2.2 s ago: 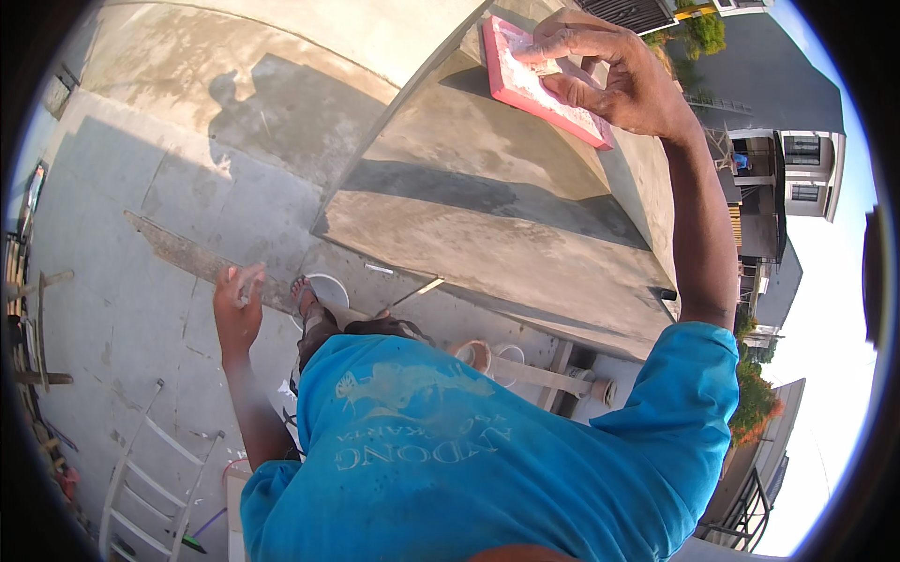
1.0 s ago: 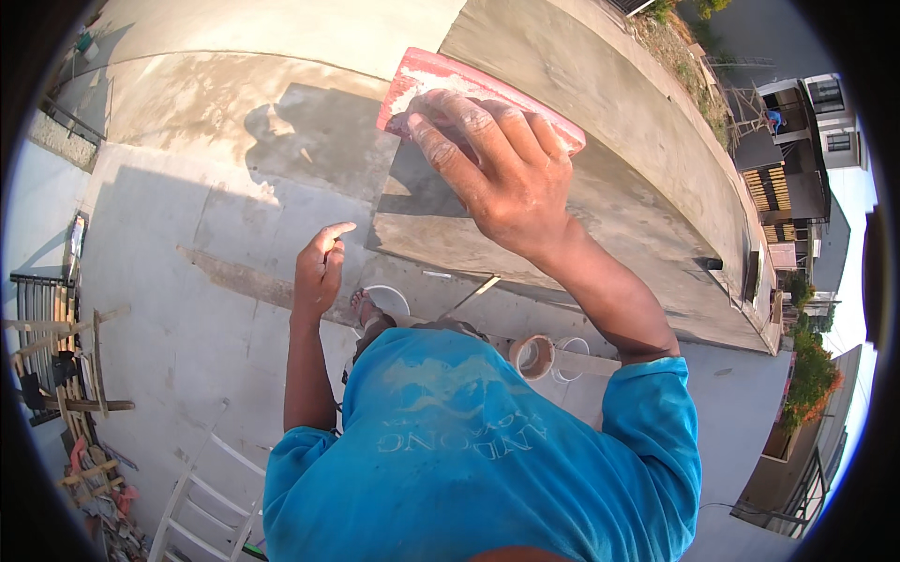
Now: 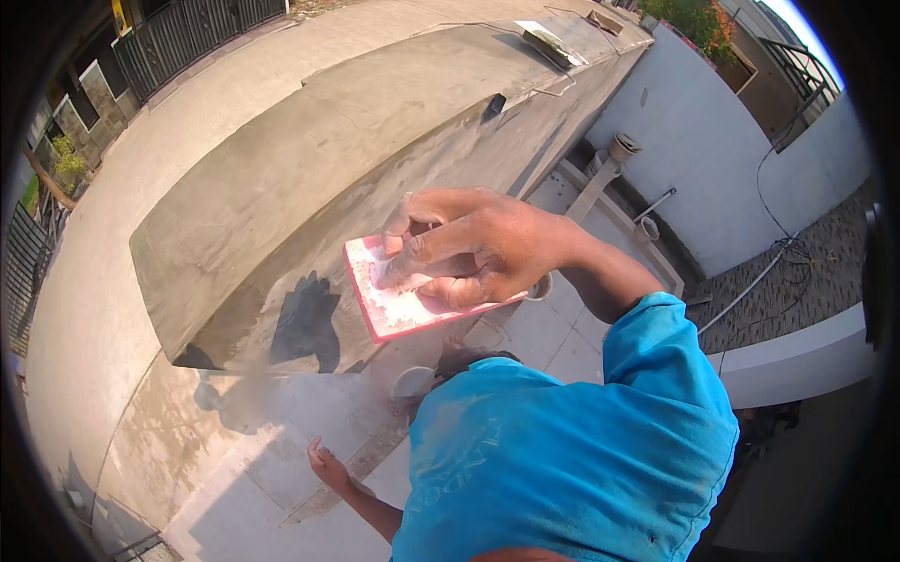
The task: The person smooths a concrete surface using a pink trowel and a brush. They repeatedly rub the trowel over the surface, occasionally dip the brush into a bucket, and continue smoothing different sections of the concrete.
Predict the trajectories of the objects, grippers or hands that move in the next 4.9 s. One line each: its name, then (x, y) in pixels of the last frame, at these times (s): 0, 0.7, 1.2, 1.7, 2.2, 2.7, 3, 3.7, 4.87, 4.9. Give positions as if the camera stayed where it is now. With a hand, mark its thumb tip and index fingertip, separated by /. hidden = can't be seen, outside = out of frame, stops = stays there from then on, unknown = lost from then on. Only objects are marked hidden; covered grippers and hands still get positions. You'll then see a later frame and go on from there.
pink trowel: (422, 285) (591, 59) (582, 51) (581, 23) (270, 155) (196, 273) (191, 287) (113, 225) (123, 308) (124, 315)
left hand: (322, 451)/(319, 439) (340, 408)/(340, 402) (353, 400)/(354, 396) (360, 411)/(362, 404) (388, 446)/(382, 438) (425, 476)/(423, 471) (420, 475)/(418, 469) (424, 477)/(420, 470) (435, 480)/(431, 472) (436, 480)/(432, 472)
right hand: (438, 287)/(399, 274) (584, 48)/(575, 45) (568, 45)/(577, 44) (578, 7)/outside (236, 144)/(201, 145) (173, 267)/(154, 280) (178, 281)/(160, 288) (125, 223)/(112, 253) (120, 331)/(126, 315) (120, 337)/(127, 321)

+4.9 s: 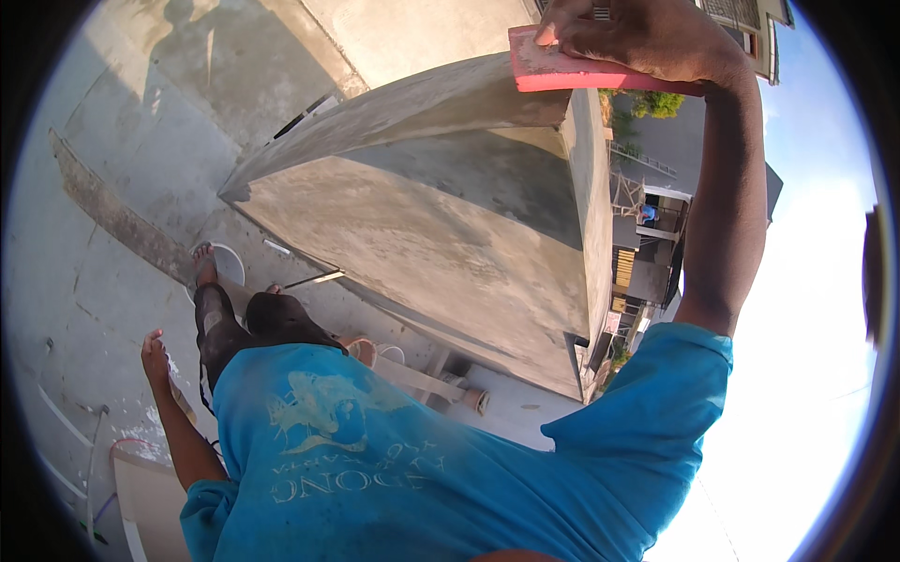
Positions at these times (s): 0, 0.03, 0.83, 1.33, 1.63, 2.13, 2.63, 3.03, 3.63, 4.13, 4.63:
pink trowel: (598, 70) (600, 77) (614, 75) (602, 70) (644, 64) (535, 76) (534, 87) (169, 145) (637, 117) (625, 125) (583, 156)
left hand: (156, 340)/(160, 331) (156, 342)/(161, 332) (158, 339)/(162, 329) (157, 342)/(162, 333) (156, 338)/(160, 329) (153, 340)/(157, 331) (152, 335)/(156, 324) (138, 291)/(144, 281) (143, 303)/(150, 297) (148, 316)/(155, 311) (146, 309)/(151, 305)
right hand: (579, 45)/(565, 42) (583, 50)/(565, 46) (596, 51)/(581, 47) (590, 43)/(591, 46) (624, 35)/(606, 26) (516, 42)/(508, 44) (511, 70)/(499, 69) (206, 47)/(206, 46) (639, 102)/(639, 66) (634, 106)/(631, 75) (594, 139)/(584, 93)

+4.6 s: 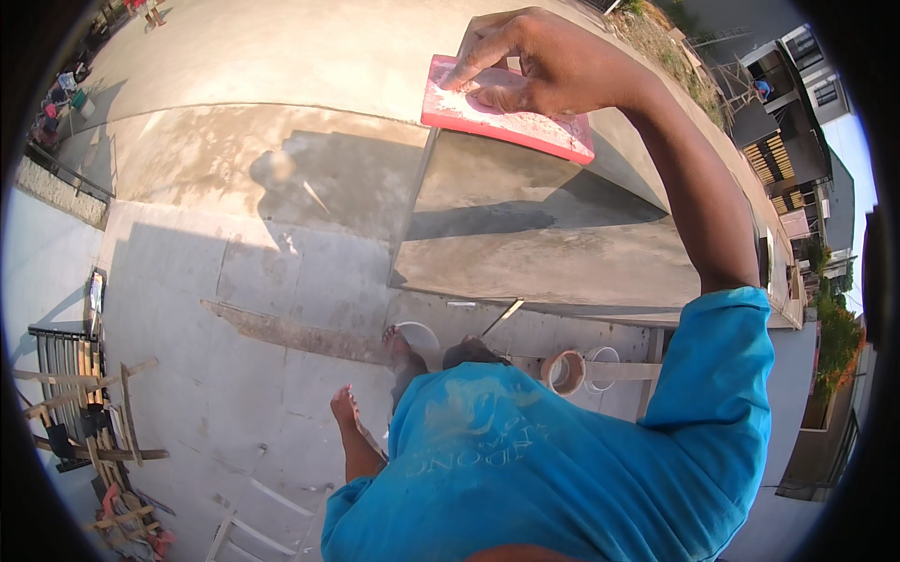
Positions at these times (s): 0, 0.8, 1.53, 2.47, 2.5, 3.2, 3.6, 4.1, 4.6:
pink trowel: (509, 112) (536, 86) (556, 64) (550, 75) (544, 65) (532, 113) (497, 207) (495, 192) (353, 307)
left hand: (346, 390)/(350, 386) (345, 382)/(350, 379) (341, 386)/(346, 385) (336, 391)/(338, 394) (336, 389)/(338, 390) (328, 381)/(335, 379) (329, 365)/(335, 362) (333, 357)/(342, 354) (341, 304)/(355, 286)
right hand: (498, 96)/(463, 74) (538, 71)/(506, 55) (539, 44)/(524, 28) (547, 80)/(524, 57) (544, 64)/(524, 42) (509, 86)/(496, 67) (482, 226)/(460, 208) (466, 225)/(450, 203) (376, 304)/(359, 271)

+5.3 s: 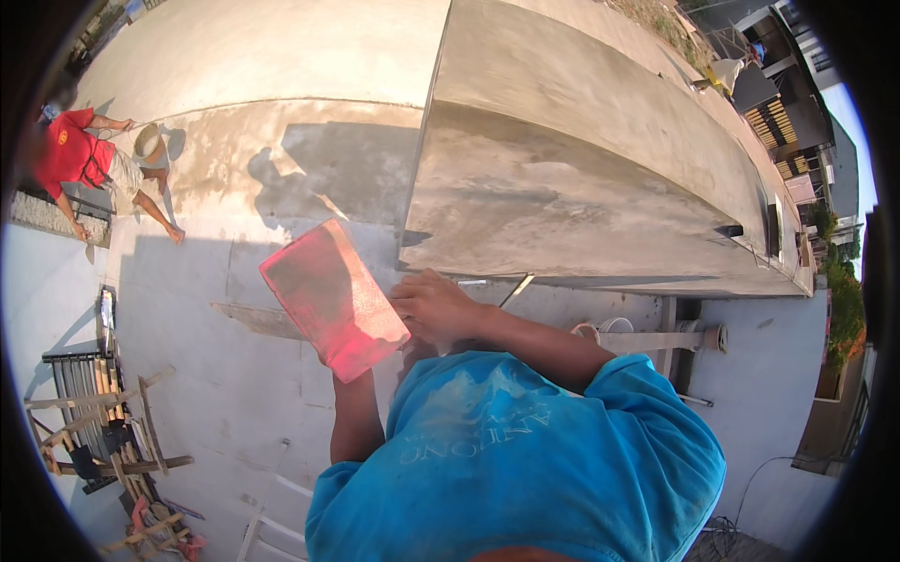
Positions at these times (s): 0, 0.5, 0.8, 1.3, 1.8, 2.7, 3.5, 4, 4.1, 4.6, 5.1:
pink trowel: (333, 299) (332, 254) (364, 114) (419, 105) (437, 37) (330, 151) (375, 284) (566, 321) (577, 325) (564, 316) (630, 299)
wooden-handled brush: hidden (448, 328) (500, 303) (500, 304) (496, 303) (488, 313) (523, 282) (544, 276) (552, 278) (597, 286) (652, 298)
left hand: (303, 319)/(322, 281) (310, 272)/(320, 231) (333, 119)/(340, 74) (403, 96)/(410, 75) (424, 28)/(429, 12) (324, 143)/(321, 118) (355, 293)/(371, 263) (562, 276)/(580, 269) (569, 294)/(583, 282) (588, 290)/(584, 272) (634, 315)/(632, 307)
right hand: (410, 326)/(393, 309) (441, 333)/(432, 314) (482, 306)/(485, 291) (487, 305)/(489, 293) (486, 307)/(487, 294) (486, 325)/(490, 306) (512, 292)/(519, 280) (523, 313)/(527, 291) (530, 317)/(531, 293) (587, 309)/(546, 283) (636, 311)/(646, 281)

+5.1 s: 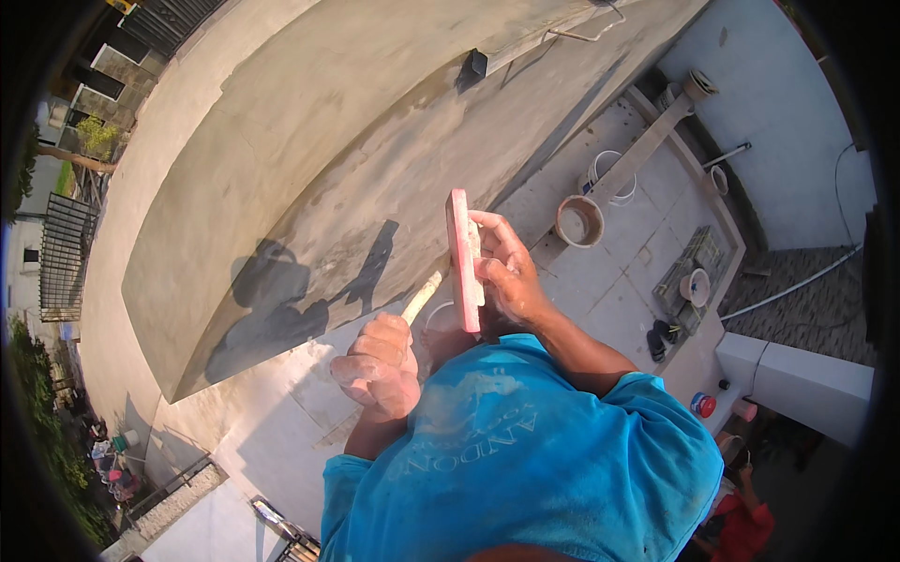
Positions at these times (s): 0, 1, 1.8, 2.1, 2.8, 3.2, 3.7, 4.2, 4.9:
pink trowel: (463, 261) (429, 66) (442, 65) (238, 360) (195, 382) (421, 175) (412, 122) (314, 232) (429, 103)
wooden-handled brush: (416, 305) (337, 382) (347, 365) (353, 353) (351, 353) (350, 353) (342, 374) (340, 371) (327, 368)
left hand: (386, 369)/(377, 363) (316, 378)/(318, 370) (325, 376)/(326, 372) (327, 362)/(329, 355) (298, 386)/(302, 382) (299, 425)/(304, 424) (310, 401)/(308, 401) (309, 398)/(310, 390) (290, 412)/(296, 409)
right hand: (479, 268)/(470, 218) (350, 70)/(353, 38) (417, 39)/(421, 10) (192, 295)/(197, 266) (248, 375)/(200, 329) (418, 201)/(446, 145) (409, 143)/(433, 96) (347, 232)/(337, 205) (416, 138)/(432, 100)

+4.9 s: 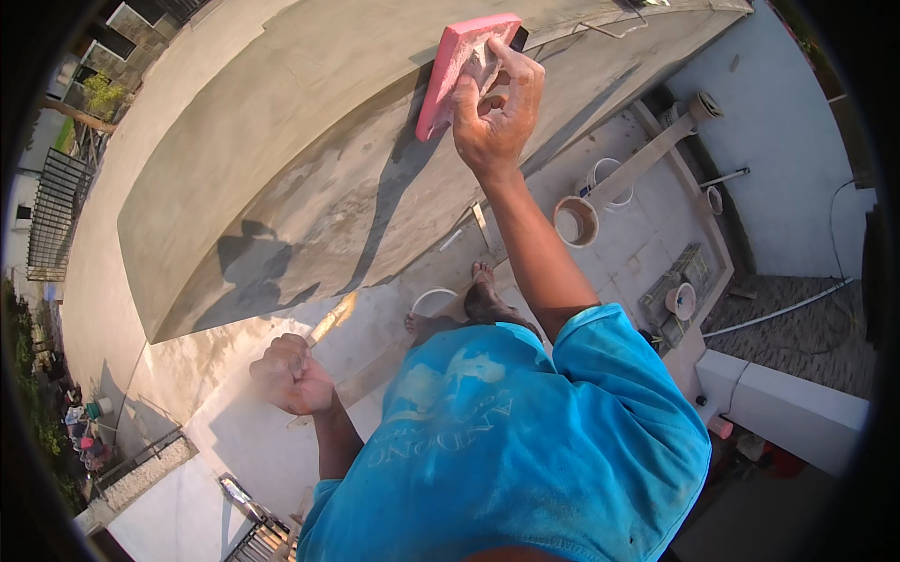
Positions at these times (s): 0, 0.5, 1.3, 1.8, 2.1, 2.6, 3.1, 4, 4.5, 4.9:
pink trowel: (464, 70) (423, 273) (459, 77) (410, 112) (279, 187) (235, 277) (226, 291) (248, 278) (211, 288) (204, 286)
wooden-handled brush: (322, 327) (365, 288) (324, 338) (310, 364) (303, 369) (291, 378) (295, 381) (300, 393) stops
left hand: (277, 372)/(284, 370) (312, 404)/(321, 399) (294, 378)/(297, 372) (281, 401)/(285, 392) (278, 403)/(280, 399) (272, 412)/(274, 406) (284, 413)/(285, 404) (295, 418)/(294, 410) stops
right hand: (445, 102)/(468, 66) (446, 243)/(434, 202) (448, 89)/(473, 59) (391, 123)/(416, 91) (303, 216)/(277, 212) (255, 284)/(221, 299) (246, 297)/(216, 317) (261, 304)/(234, 320) (235, 321)/(210, 337) (232, 318)/(204, 337)

